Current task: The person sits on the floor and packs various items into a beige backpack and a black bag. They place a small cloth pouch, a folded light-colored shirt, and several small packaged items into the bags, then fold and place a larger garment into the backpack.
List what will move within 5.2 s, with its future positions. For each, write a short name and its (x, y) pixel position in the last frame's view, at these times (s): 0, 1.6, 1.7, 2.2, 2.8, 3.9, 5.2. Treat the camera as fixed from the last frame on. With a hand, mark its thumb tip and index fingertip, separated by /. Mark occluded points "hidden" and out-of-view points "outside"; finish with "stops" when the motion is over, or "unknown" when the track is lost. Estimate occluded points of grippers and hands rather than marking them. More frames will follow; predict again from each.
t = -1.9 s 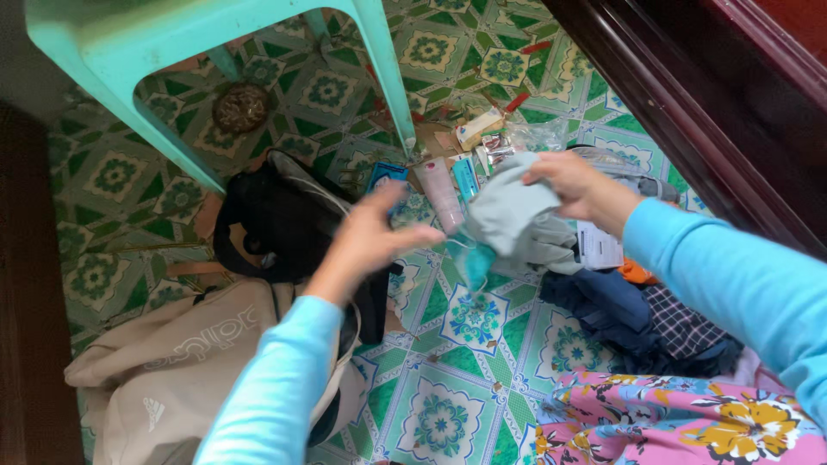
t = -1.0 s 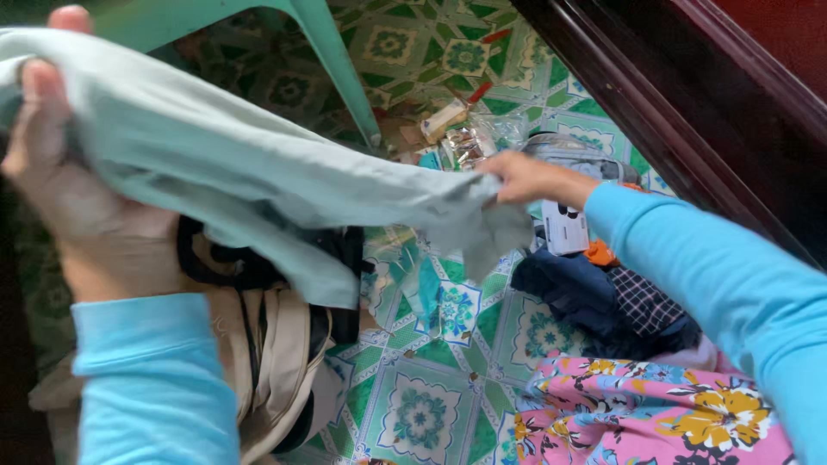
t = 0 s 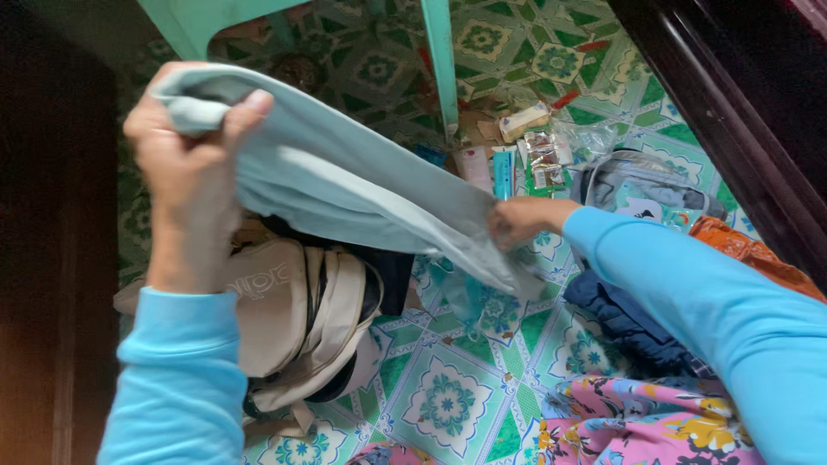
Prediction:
pale gray-green T-shirt: (355, 187) (151, 121) (203, 165) (302, 250) (306, 264) (318, 241) (335, 300)
left hand: (278, 105)/(256, 90) outside outside (145, 401)/(166, 388) (178, 296)/(175, 288) (178, 265)/(165, 253) (232, 349)/(216, 319)
right hand: (493, 244)/(483, 233) (471, 35)/outside (467, 97)/(452, 62) (488, 224)/(468, 217) (426, 164)/(419, 160) (387, 84)/(391, 76) (452, 244)/(427, 215)

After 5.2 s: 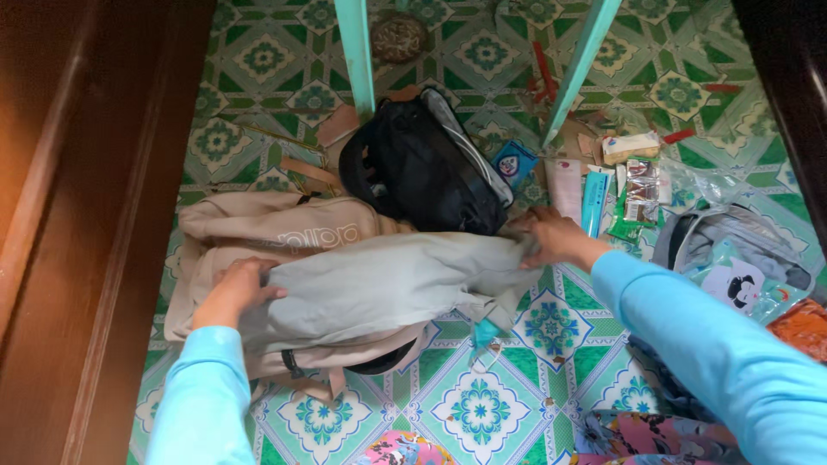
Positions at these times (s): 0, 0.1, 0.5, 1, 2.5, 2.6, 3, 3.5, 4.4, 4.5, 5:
pale gray-green T-shirt: (394, 282) (392, 282) (374, 268) (407, 270) (535, 270) (555, 274) (649, 237) (524, 174) (389, 277) (391, 282) (400, 284)
left hand: (282, 296)/(275, 263) (272, 301)/(261, 270) (198, 296)/(191, 280) (192, 264)/(196, 246) (517, 214)/(505, 180) (528, 233)/(520, 203) (599, 255)/(614, 228) (425, 76)/(476, 95) (363, 320)/(379, 322) (378, 334)/(391, 339) (378, 326)/(386, 329)
right hand: (527, 265)/(509, 228) (526, 269)/(511, 234) (571, 218)/(560, 207) (632, 240)/(619, 232) (536, 229)/(515, 213) (575, 223)/(549, 210) (738, 166)/(682, 152) (719, 68)/(573, 99) (431, 280)/(432, 292) (438, 303)/(438, 307) (458, 319)/(453, 326)

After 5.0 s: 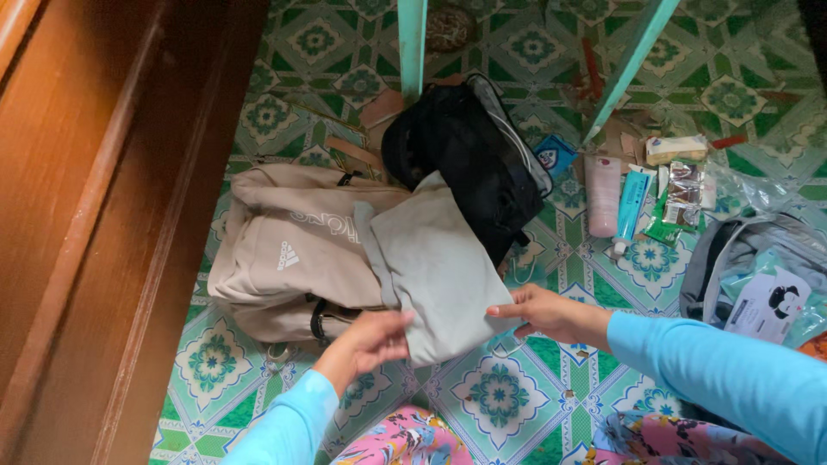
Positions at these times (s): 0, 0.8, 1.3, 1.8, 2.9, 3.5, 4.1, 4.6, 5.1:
pale gray-green T-shirt: (433, 271) (429, 261) (424, 257) (430, 249) (456, 216) (429, 249) (441, 272) (426, 267) (427, 265)
left hand: (409, 311)/(415, 315) (397, 277)/(375, 210) (459, 338)/(449, 273) (430, 322)/(430, 264) (367, 166)/(391, 172) (373, 307)/(405, 288) (362, 254)/(424, 280) (385, 267)/(380, 266) (447, 323)/(440, 257)
right hand: (489, 309)/(482, 316) (486, 288)/(468, 261) (495, 344)/(468, 294) (484, 274)/(458, 261) (522, 167)/(481, 168) (495, 289)/(461, 264) (476, 252)/(456, 247) (468, 257)/(480, 216) (460, 311)/(447, 261)

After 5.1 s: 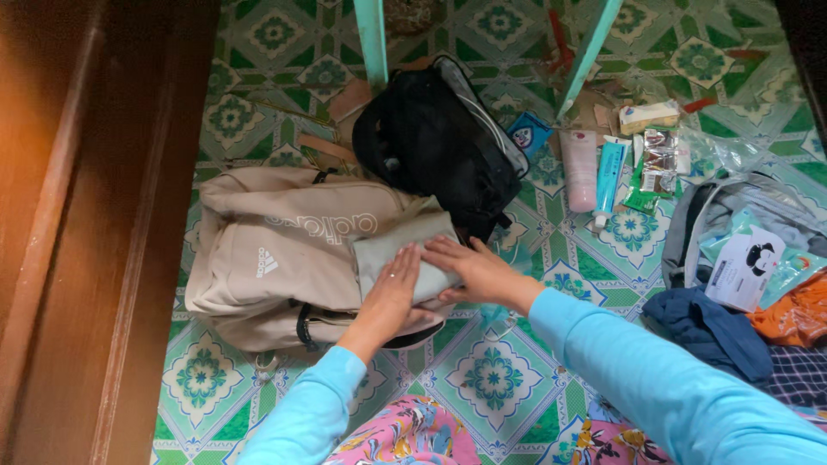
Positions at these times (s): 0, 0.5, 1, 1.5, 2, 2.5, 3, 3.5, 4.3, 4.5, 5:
pale gray-green T-shirt: (404, 256) (398, 230) (422, 235) (467, 244) (456, 258) (442, 223) (455, 211) (535, 126) (516, 76) (521, 87) (528, 107)
left hand: (430, 312)/(417, 247) (364, 218)/(389, 222) (339, 220)/(380, 211) (433, 242)/(399, 181) (446, 267)/(428, 208) (364, 243)/(392, 238) (352, 223)/(400, 213) (454, 165)/(459, 148) (540, 161)/(536, 117) (536, 184)/(532, 129) (532, 187)/(533, 124)
right hand: (442, 299)/(425, 250) (430, 239)/(433, 185) (482, 205)/(457, 202) (513, 202)/(451, 206) (447, 256)/(423, 256) (468, 227)/(438, 225) (457, 234)/(450, 227) (508, 200)/(505, 179) (542, 205)/(576, 182) (560, 205)/(597, 185) (615, 219)/(663, 210)

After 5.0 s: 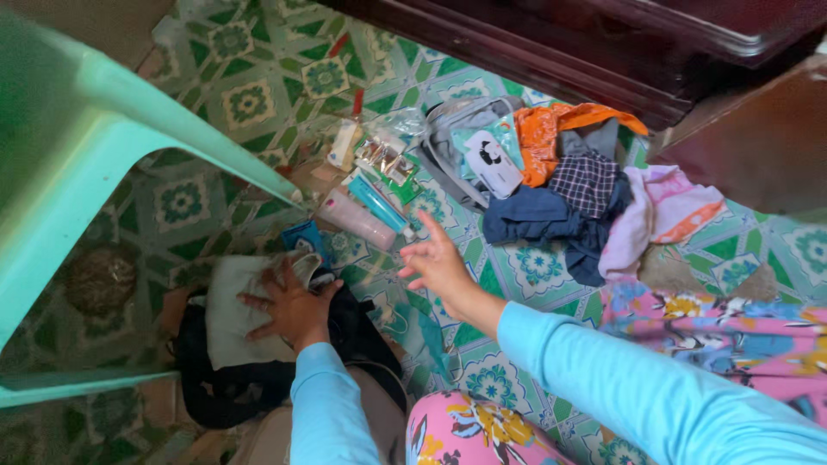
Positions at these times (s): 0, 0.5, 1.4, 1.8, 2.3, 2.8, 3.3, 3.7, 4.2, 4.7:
pale gray-green T-shirt: (252, 307) (261, 304) (288, 297) stops
navy and plaid clothes bundle: (562, 213) (562, 213) (582, 215) (573, 205) (556, 244) (673, 180) (711, 180) (687, 188) (700, 186) (694, 188)
pink and white cloth: (656, 213) (656, 213) (687, 213) (721, 261) stops
small white box with face print: (492, 164) (492, 164) (492, 164) (492, 164) (492, 164) (492, 164) (492, 164) (492, 164) (518, 156) (604, 166)
left hand: (343, 286)/(284, 256) (346, 282)/(281, 254) (604, 218)/(583, 189) (496, 205)/(497, 203) (544, 264)/(502, 261) (709, 210)/(672, 198) (563, 203)/(544, 198) (494, 190)/(463, 191) (513, 185)/(494, 174) (566, 201)/(554, 175)
right hand: (407, 261)/(420, 212) (489, 261)/(472, 229) (660, 195)/(648, 191) (634, 191)/(628, 153) (591, 238)/(576, 230) (670, 154)/(645, 146) (657, 181)/(646, 127) (638, 217)/(606, 171) (644, 206)/(614, 173) (637, 214)/(607, 170)

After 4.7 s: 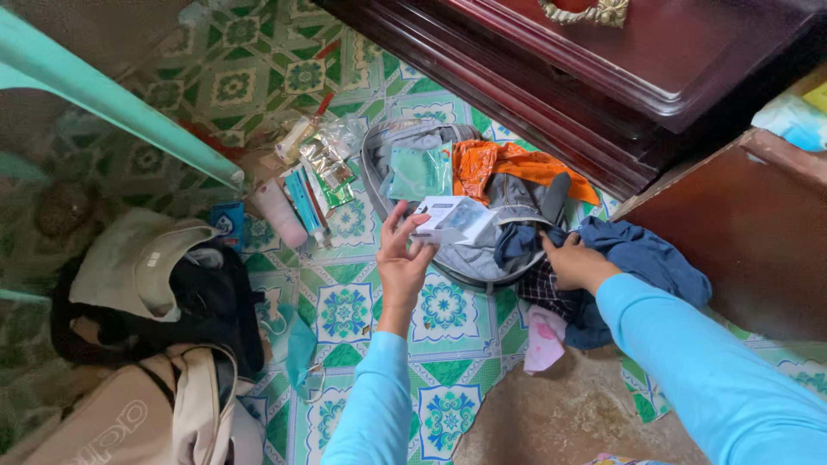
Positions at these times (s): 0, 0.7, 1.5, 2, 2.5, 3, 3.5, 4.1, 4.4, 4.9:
navy and plaid clothes bundle: (614, 271) (637, 281) stops
small white box with face print: (450, 220) (455, 251) (324, 295) (318, 303) stops
teal plastic packet: (420, 173) (420, 173) (420, 173) (420, 173) (436, 245) (438, 249) (332, 247) (352, 262) stops
orange bandana: (498, 165) (498, 165) (498, 165) (498, 165) (498, 165) (513, 229) (531, 252) (662, 184) (657, 264) (644, 252)
gray fabric bag: (459, 207) (459, 207) (459, 207) (477, 254) (481, 285) (481, 306) (481, 306) (495, 283) (518, 277) (518, 230)
left hand: (436, 246)/(424, 218) (459, 274)/(416, 224) (361, 290)/(309, 306) (463, 291)/(465, 272) (483, 343)/(486, 338) (430, 260)/(419, 239) (322, 250)/(319, 245) (468, 344)/(485, 305) (467, 309)/(451, 286) (380, 89)/(372, 53)
right hand: (560, 284)/(543, 231) (473, 246)/(461, 213) (488, 287)/(484, 258) (540, 328)/(545, 318) (463, 248)/(470, 218) (475, 219)/(458, 215) (540, 231)/(563, 223) (709, 115)/(699, 120) (603, 265)/(614, 222) (615, 239)/(623, 210)

